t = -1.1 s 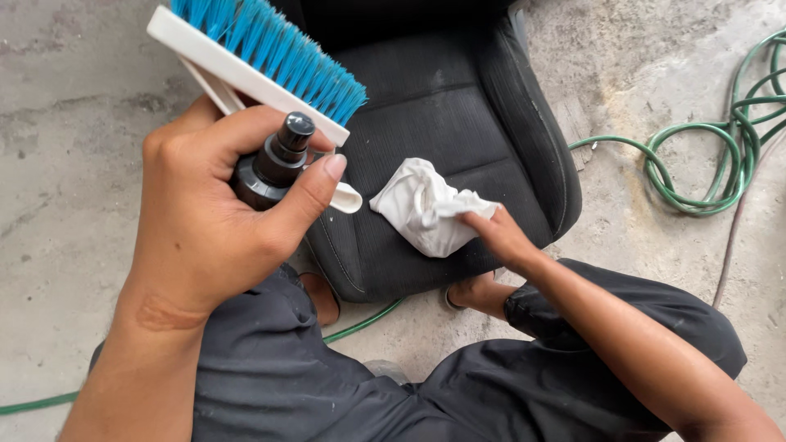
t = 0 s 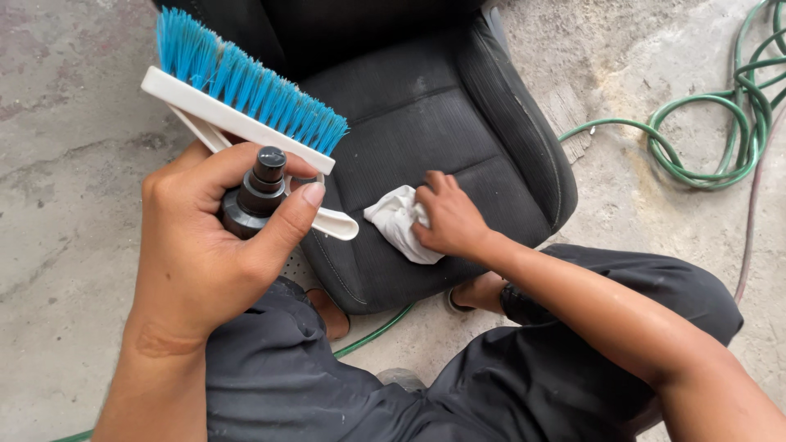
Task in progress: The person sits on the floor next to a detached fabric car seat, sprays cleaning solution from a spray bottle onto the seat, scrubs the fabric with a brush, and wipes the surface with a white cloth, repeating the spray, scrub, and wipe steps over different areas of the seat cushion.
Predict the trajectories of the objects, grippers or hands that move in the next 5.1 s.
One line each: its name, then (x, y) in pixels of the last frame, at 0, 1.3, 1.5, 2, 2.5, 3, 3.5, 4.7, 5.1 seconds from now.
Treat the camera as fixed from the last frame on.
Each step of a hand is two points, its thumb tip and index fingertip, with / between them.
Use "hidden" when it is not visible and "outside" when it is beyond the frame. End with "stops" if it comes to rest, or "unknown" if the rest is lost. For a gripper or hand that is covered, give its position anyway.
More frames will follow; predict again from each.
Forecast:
white scrub brush with blue bristles: (246, 113) (362, 127) (358, 93) (380, 79) (380, 51) (396, 27) (405, 13) (129, 4) outside
small black spray bottle: (255, 196) (342, 179) (346, 159) (366, 144) (328, 120) (335, 97) (375, 80) (186, 95) (199, 98)
white cloth: (403, 223) (569, 157) (555, 169) (541, 170) (509, 190) (506, 194) (512, 191) (464, 125) (389, 97)
left hand: (308, 191)/(298, 165) (389, 146)/(366, 167) (392, 129)/(369, 145) (426, 125)/(392, 138) (411, 110)/(365, 100) (420, 80)/(380, 69) (435, 67)/(397, 64) (256, 56)/(197, 70) (266, 53)/(188, 61)
right hand: (417, 220)/(412, 196) (582, 131)/(559, 109) (565, 138)/(546, 121) (561, 137)/(554, 117) (503, 162)/(493, 142) (499, 170)/(487, 152) (506, 167)/(491, 149) (453, 114)/(468, 92) (397, 72)/(414, 64)

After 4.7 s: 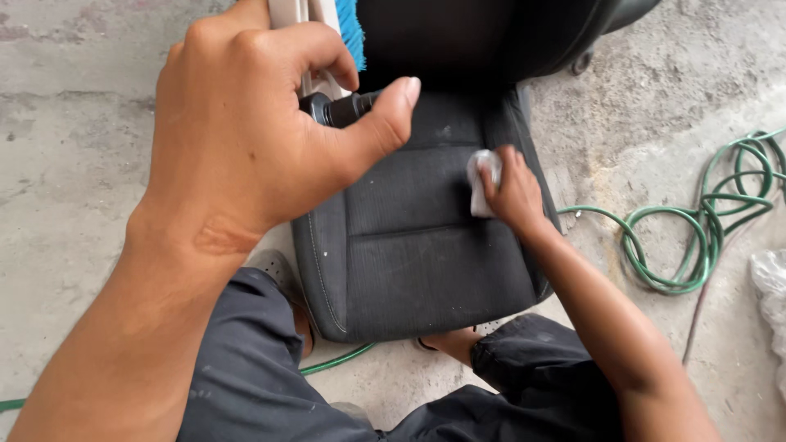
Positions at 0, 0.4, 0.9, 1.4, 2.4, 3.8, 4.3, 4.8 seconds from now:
white scrub brush with blue bristles: (317, 31) (317, 3) (294, 13) (319, 21) (377, 5) (396, 21) (372, 55) (326, 29)
small black spray bottle: (327, 110) (349, 121) (331, 115) (346, 109) (413, 90) (406, 67) (359, 116) (298, 104)
white cloth: (484, 182) (420, 136) (404, 133) hidden hidden (460, 218) (530, 232) (527, 129)
left hand: (404, 101)/(338, 91) (423, 106)/(347, 88) (383, 112)/(324, 99) (396, 104)/(331, 103) (470, 80)/(393, 88) (477, 52)/(414, 57) (423, 116)/(378, 106) (350, 106)/(345, 86)
right hand: (477, 169)/(494, 154) (434, 118)/(451, 115) (438, 127)/(451, 117) (434, 132)/(443, 131) (417, 124)/(433, 117) (488, 179)/(462, 170) (515, 239)/(533, 218) (526, 119)/(536, 116)

